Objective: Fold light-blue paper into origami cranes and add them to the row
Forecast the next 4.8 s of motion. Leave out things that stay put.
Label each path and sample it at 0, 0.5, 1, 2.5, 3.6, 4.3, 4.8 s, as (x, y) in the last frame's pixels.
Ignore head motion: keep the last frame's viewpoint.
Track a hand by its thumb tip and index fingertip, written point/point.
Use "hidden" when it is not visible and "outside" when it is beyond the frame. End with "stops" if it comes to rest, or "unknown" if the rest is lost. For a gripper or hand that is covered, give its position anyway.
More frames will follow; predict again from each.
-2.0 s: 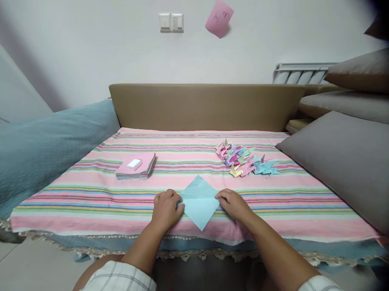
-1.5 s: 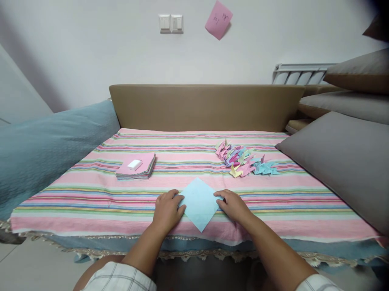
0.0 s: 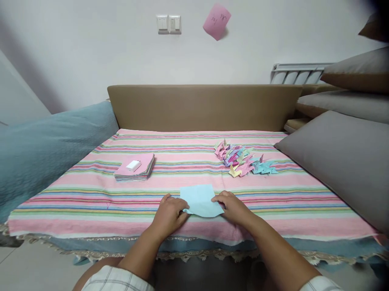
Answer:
left hand: (186, 213)/(190, 209) (185, 201)/(179, 206) (184, 200)/(183, 197) (189, 216)/(189, 205) (184, 201)/(179, 191) (178, 204)/(183, 205) (188, 210)/(193, 209)
right hand: (218, 208)/(210, 202) (214, 197)/(219, 205) (212, 196)/(218, 200) (214, 203)/(210, 204) (216, 201)/(215, 193) (220, 203)/(213, 203) (221, 206)/(211, 204)

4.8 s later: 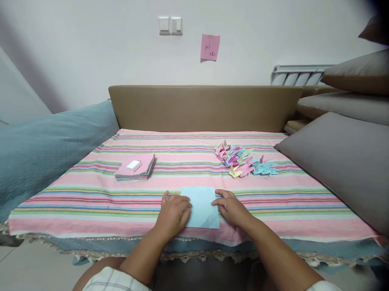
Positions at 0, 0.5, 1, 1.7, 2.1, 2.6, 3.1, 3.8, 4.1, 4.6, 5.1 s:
light-blue origami paper: (200, 206) (200, 203) (199, 201) (198, 200) (197, 200) (197, 196) stops
left hand: (188, 211)/(193, 210) (198, 219)/(198, 221) (181, 206)/(186, 209) (176, 204)/(182, 205) (177, 206)/(183, 206) (186, 206)/(181, 207) (185, 200)/(179, 206) (192, 209)/(199, 205) stops
right hand: (221, 206)/(211, 204) (221, 206)/(212, 203) (215, 216)/(210, 196) (222, 206)/(209, 201) (218, 206)/(209, 202) (213, 202)/(216, 207) (211, 197)/(217, 203) (211, 198)/(217, 203) (211, 194)/(216, 202) (212, 193)/(215, 194) (207, 208)/(199, 204)

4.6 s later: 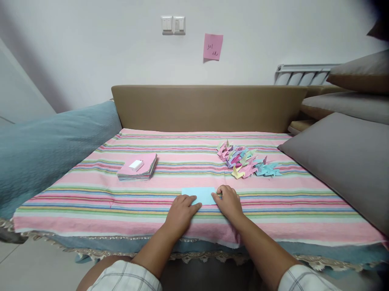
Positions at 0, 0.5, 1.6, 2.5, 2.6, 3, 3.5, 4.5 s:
left hand: (195, 210)/(202, 205) (195, 210)/(202, 205) (184, 205)/(182, 196) (190, 213)/(191, 215) (192, 217)/(195, 215) (185, 211)/(189, 205) (184, 201)/(178, 206) (200, 215)/(202, 207)
right hand: (215, 194)/(218, 194) (210, 209)/(201, 205) (215, 202)/(216, 193) (217, 201)/(211, 190) (219, 204)/(211, 199) (220, 203)/(212, 199) (217, 197)/(219, 203) (209, 210)/(201, 205)

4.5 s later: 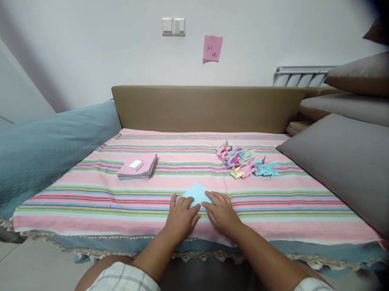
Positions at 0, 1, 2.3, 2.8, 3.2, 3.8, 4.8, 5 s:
left hand: (199, 214)/(202, 206) (178, 205)/(178, 209) (184, 200)/(180, 201) (187, 190)/(180, 191) (186, 195)/(182, 195) (186, 197)/(183, 193) (191, 204)/(192, 198) (194, 207)/(195, 201)
right hand: (208, 209)/(201, 205) (227, 205)/(219, 207) (221, 198)/(222, 199) (218, 188)/(220, 182) (213, 199)/(208, 195) (206, 205)/(200, 198) stops

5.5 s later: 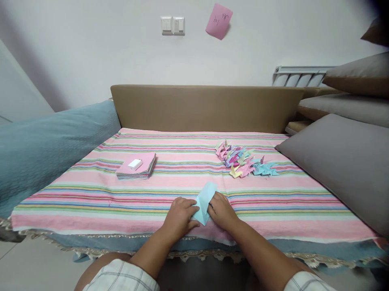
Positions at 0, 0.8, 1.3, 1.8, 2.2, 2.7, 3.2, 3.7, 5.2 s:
left hand: (201, 225)/(201, 210) (198, 219)/(200, 207) (193, 214)/(194, 200) (193, 214)/(198, 200) (191, 215)/(198, 205) (191, 215)/(197, 207) (192, 217)/(194, 212) (201, 216)/(194, 207) (196, 207)/(197, 198)
right hand: (209, 203)/(204, 203) (206, 205)/(199, 200) (205, 207)/(198, 201) (204, 208)/(201, 208) (206, 210)/(202, 209) (207, 212)/(205, 213) (209, 213)/(207, 214) (208, 215)/(203, 215) (211, 191)/(204, 185)

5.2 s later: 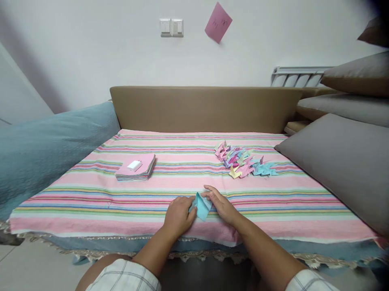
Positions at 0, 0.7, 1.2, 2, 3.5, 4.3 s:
left hand: (196, 208)/(196, 199) (195, 208)/(196, 200) (198, 212)/(200, 199) (204, 226)/(203, 204) (204, 225)/(195, 209) (192, 213)/(196, 209)
right hand: (210, 192)/(204, 186) (208, 192)/(201, 184) (209, 195)/(201, 189) (209, 202)/(205, 203) (216, 205)/(208, 204) (208, 206)/(203, 205)

